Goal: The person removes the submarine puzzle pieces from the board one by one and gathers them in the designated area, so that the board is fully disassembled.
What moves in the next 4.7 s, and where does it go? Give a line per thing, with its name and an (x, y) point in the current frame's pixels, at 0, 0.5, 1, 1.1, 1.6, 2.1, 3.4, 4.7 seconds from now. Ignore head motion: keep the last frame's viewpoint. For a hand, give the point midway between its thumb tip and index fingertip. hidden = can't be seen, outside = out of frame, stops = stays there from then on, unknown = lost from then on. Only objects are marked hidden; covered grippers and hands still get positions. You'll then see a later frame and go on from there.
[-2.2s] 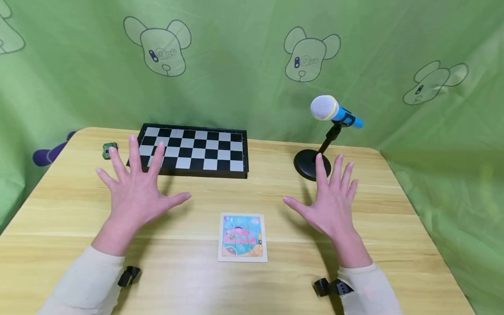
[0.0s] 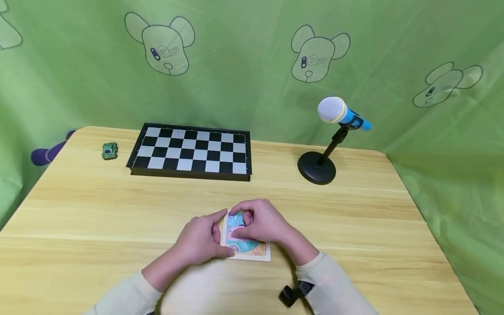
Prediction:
blue corner puzzle piece with purple mark: (232, 220) (233, 220) (233, 219) (233, 219) (233, 219) (233, 219) (256, 214) (289, 212)
right hand: (243, 224) (243, 224) (244, 222) (244, 222) (246, 221) (249, 219) (272, 214) (305, 213)

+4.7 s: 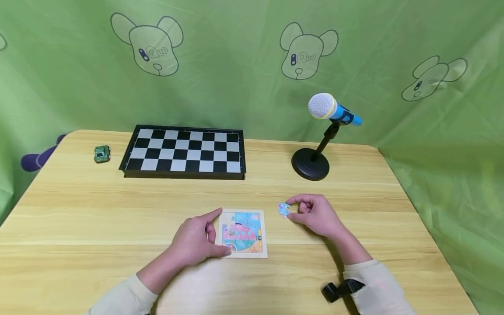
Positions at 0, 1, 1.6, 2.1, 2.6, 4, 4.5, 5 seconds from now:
light blue edge puzzle piece: (242, 217) (242, 217) (241, 219) (240, 218) (241, 218) (249, 218) (266, 214) (285, 211)
right hand: (299, 209) (268, 213) (248, 223) (247, 224) (248, 224) (262, 219) (282, 216) (300, 213)

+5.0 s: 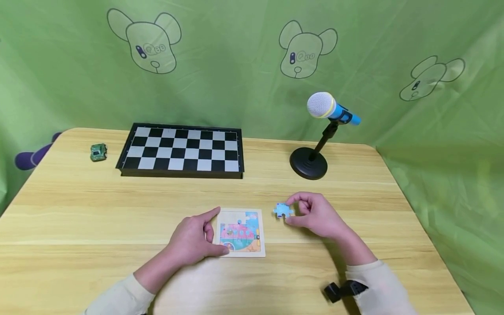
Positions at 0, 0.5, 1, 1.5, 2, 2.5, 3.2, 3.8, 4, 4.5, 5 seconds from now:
light blue edge puzzle piece: (283, 210) (298, 208) (299, 207) (299, 207) hidden hidden (299, 208) stops
right hand: (298, 212) (313, 210) (315, 210) (312, 210) (293, 214) (272, 220) (262, 226) stops

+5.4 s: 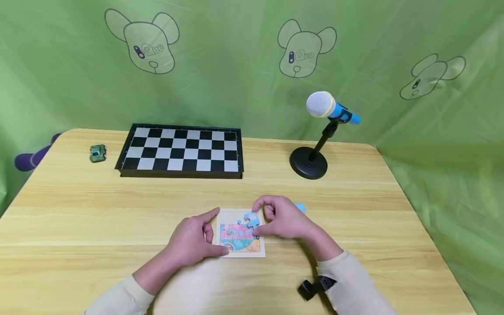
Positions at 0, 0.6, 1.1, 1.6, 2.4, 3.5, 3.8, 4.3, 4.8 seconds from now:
blue corner puzzle piece with pale jellyfish: (252, 220) (277, 214) (299, 211) (310, 209) (315, 208) hidden hidden (314, 208) (314, 208)
right hand: (266, 222) (289, 217) (309, 213) (322, 211) (327, 210) (299, 210) (282, 211) (254, 218) (239, 225)

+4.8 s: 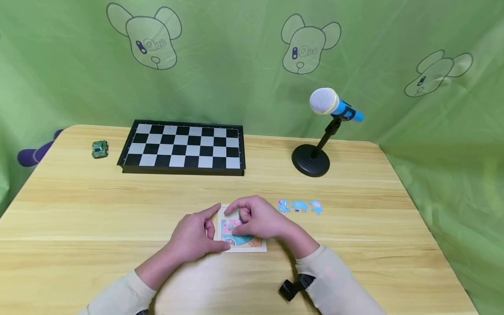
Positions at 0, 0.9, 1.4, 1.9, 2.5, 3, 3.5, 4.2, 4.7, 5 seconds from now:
pink submarine edge puzzle piece: (228, 227) (227, 226) (227, 226) (230, 226) (229, 227) (233, 224) (253, 222) (281, 223) (287, 224) (287, 223)
right hand: (241, 222) (239, 225) (241, 224) (242, 223) (242, 228) (245, 225) (265, 224) (294, 223) (300, 224) (300, 223)

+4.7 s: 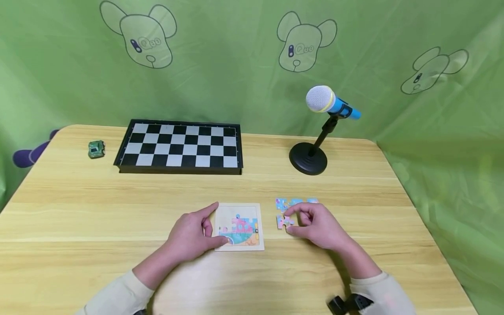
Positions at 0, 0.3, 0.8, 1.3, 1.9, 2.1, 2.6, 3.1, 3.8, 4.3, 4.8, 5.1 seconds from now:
right hand: (297, 222) (298, 222) (298, 221) (291, 221) (256, 230) (255, 229) (249, 225) (249, 225) (249, 225) (249, 230) stops

